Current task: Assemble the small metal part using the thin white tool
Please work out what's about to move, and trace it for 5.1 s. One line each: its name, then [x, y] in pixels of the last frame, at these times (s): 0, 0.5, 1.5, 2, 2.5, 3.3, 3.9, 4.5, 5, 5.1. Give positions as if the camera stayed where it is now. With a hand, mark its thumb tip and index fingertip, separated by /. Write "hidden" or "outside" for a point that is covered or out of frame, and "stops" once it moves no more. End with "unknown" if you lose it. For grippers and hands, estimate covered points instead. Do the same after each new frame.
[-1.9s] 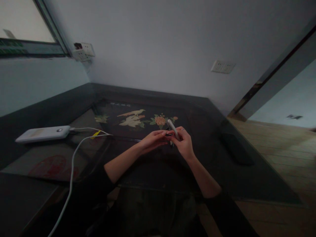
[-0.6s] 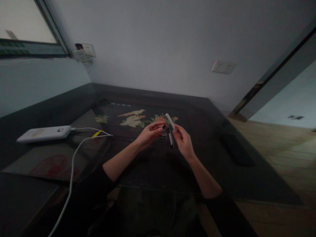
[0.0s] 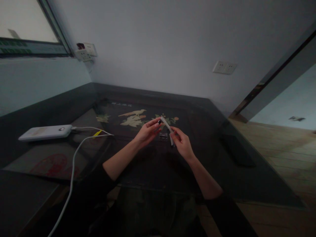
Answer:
right hand: [171, 134]/[167, 128] [170, 134]/[167, 129] [170, 134]/[167, 126] [169, 135]/[166, 128] [167, 137]/[163, 128] stops

